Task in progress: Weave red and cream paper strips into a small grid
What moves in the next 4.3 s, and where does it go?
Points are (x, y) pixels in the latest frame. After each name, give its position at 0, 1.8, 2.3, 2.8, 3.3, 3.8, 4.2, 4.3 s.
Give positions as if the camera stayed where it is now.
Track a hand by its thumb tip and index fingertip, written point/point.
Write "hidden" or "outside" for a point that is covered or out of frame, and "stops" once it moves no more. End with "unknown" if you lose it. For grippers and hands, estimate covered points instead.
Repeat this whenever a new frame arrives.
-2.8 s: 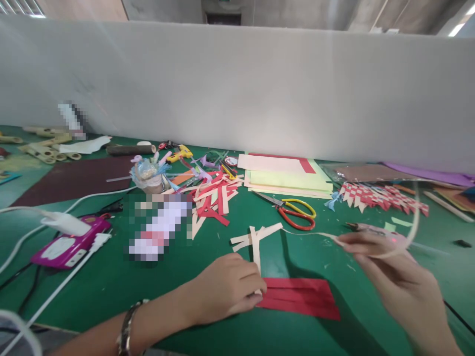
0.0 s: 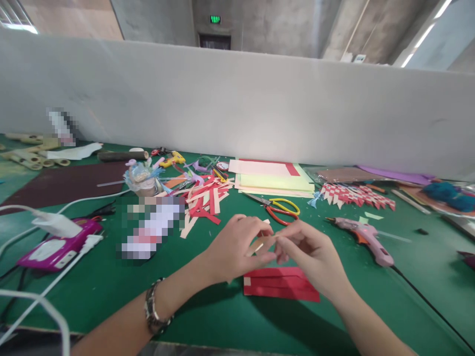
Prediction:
long folded cream paper strip: (269, 240) (328, 259) (320, 267) (322, 272) (330, 290) (343, 286) (312, 292) (310, 292)
red paper strip weave: (281, 284) (281, 284) (281, 284) (281, 284) (287, 278) (286, 275) (283, 276) (282, 278)
left hand: (277, 251)/(268, 245) (279, 286)/(287, 298) unknown
right hand: (279, 240)/(278, 247) (325, 263)/(319, 265) (320, 273)/(315, 273) (322, 274)/(316, 279) (332, 295)/(330, 299) (343, 290)/(343, 292) (320, 298)/(316, 299) (319, 295)/(313, 297)

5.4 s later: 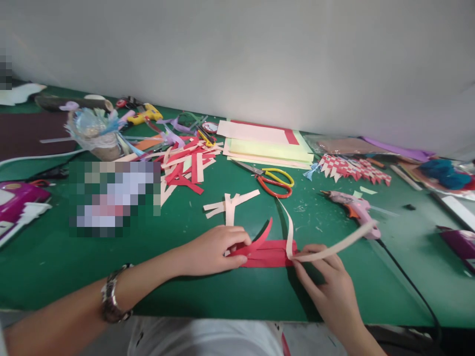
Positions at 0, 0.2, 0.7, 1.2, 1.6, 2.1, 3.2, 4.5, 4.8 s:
long folded cream paper strip: (292, 257) (282, 263) (272, 261) (267, 263) (264, 243) (264, 223) (282, 209) (261, 210) (258, 207)
red paper strip weave: (262, 253) (261, 254) (261, 258) (254, 260) (255, 249) (260, 220) (265, 223) (258, 226) (256, 227)
left hand: (245, 258)/(242, 259) (245, 259)/(247, 260) (250, 260)/(256, 258) (248, 278)/(261, 246) (248, 262)/(255, 234) (251, 235)/(252, 211) (254, 225)/(252, 227) (252, 222)/(252, 227) (254, 227)/(256, 228)
right hand: (298, 263)/(293, 261) (291, 269)/(282, 269) (284, 267)/(275, 269) (270, 275)/(264, 264) (267, 258)/(261, 260) (277, 222)/(271, 224) (284, 219)/(283, 224) (266, 229)/(264, 216) (263, 224)/(265, 230)

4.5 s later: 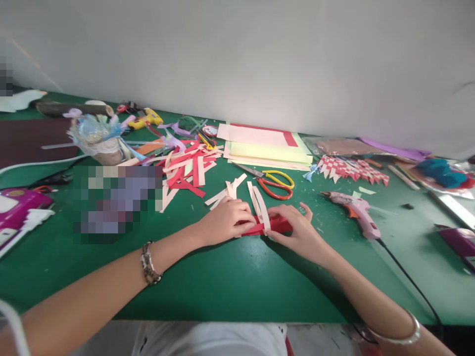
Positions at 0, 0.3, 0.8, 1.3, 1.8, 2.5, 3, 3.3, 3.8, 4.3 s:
left hand: (255, 224)/(254, 229) (257, 229)/(259, 230) (255, 228)/(256, 229) (242, 239)/(243, 226) (241, 237)/(240, 226) (241, 235)/(239, 229) (241, 235)/(246, 232) (246, 240)/(249, 238) (243, 231)/(253, 224) (237, 226)/(249, 225)
right hand: (268, 230)/(266, 218) (265, 226)/(267, 231) (265, 224)/(268, 228) (265, 227)/(268, 229) (265, 222)/(269, 232) (265, 228)/(271, 238) stops

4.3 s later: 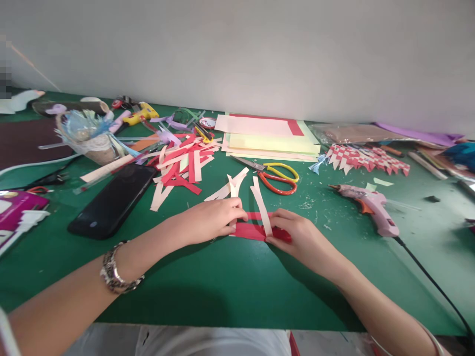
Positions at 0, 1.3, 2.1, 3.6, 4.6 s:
long folded cream paper strip: (263, 211) (267, 217) (260, 223) (258, 218) (263, 216)
left hand: (233, 226)/(246, 224) (233, 223)/(240, 226) (233, 227)/(233, 230) (228, 238)/(238, 235) (249, 226)/(249, 225)
right hand: (269, 236)/(272, 239) (271, 241)/(267, 247) (269, 249)/(265, 255) (270, 245)/(267, 250) (270, 242)/(262, 246)

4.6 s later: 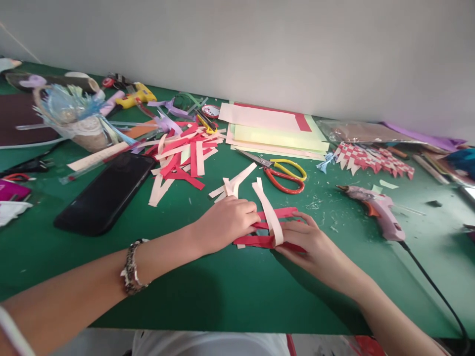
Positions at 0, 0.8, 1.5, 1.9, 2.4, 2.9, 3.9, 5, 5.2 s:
long folded cream paper strip: (272, 217) (274, 217) (278, 219) (287, 217) (285, 220) (287, 239) (288, 221) (287, 218) (287, 218)
left hand: (257, 226)/(256, 224) (254, 220)/(255, 225) (250, 225)/(269, 212) (243, 226)/(251, 232) (244, 226)/(255, 232) (255, 234)/(255, 237) (250, 220)/(255, 226) (261, 218)/(254, 225) (261, 219)/(254, 224)
right hand: (279, 244)/(270, 248) (281, 245)/(274, 251) (281, 246)/(276, 251) (282, 246)/(276, 252) (282, 246)/(276, 252) (282, 246)/(274, 250) (283, 243)/(276, 249) (301, 231)/(316, 210) (298, 238)/(296, 233)

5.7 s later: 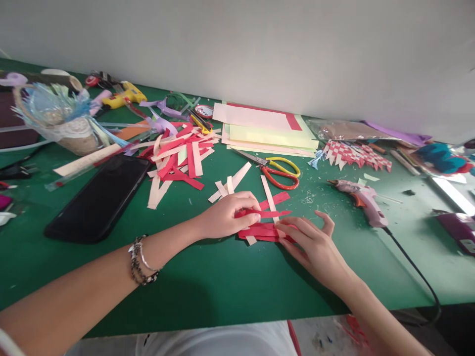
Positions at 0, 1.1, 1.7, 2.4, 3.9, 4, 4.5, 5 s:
long folded cream paper strip: (275, 213) (275, 210) (275, 211) (274, 208) (272, 205) (272, 205) (266, 195) (268, 198)
left hand: (261, 216)/(257, 223) (261, 230)/(258, 230) (261, 237)/(267, 224) (260, 237)/(268, 221) (258, 238)/(259, 229) (258, 238)/(260, 229) (259, 239)/(259, 230) (259, 214)/(252, 202)
right hand: (286, 235)/(276, 230) (288, 237)/(282, 234) (292, 237)/(286, 227) (289, 230)/(289, 233) (299, 225)/(287, 227) (302, 225)/(291, 227) (269, 215)/(269, 207) (274, 210)/(267, 200)

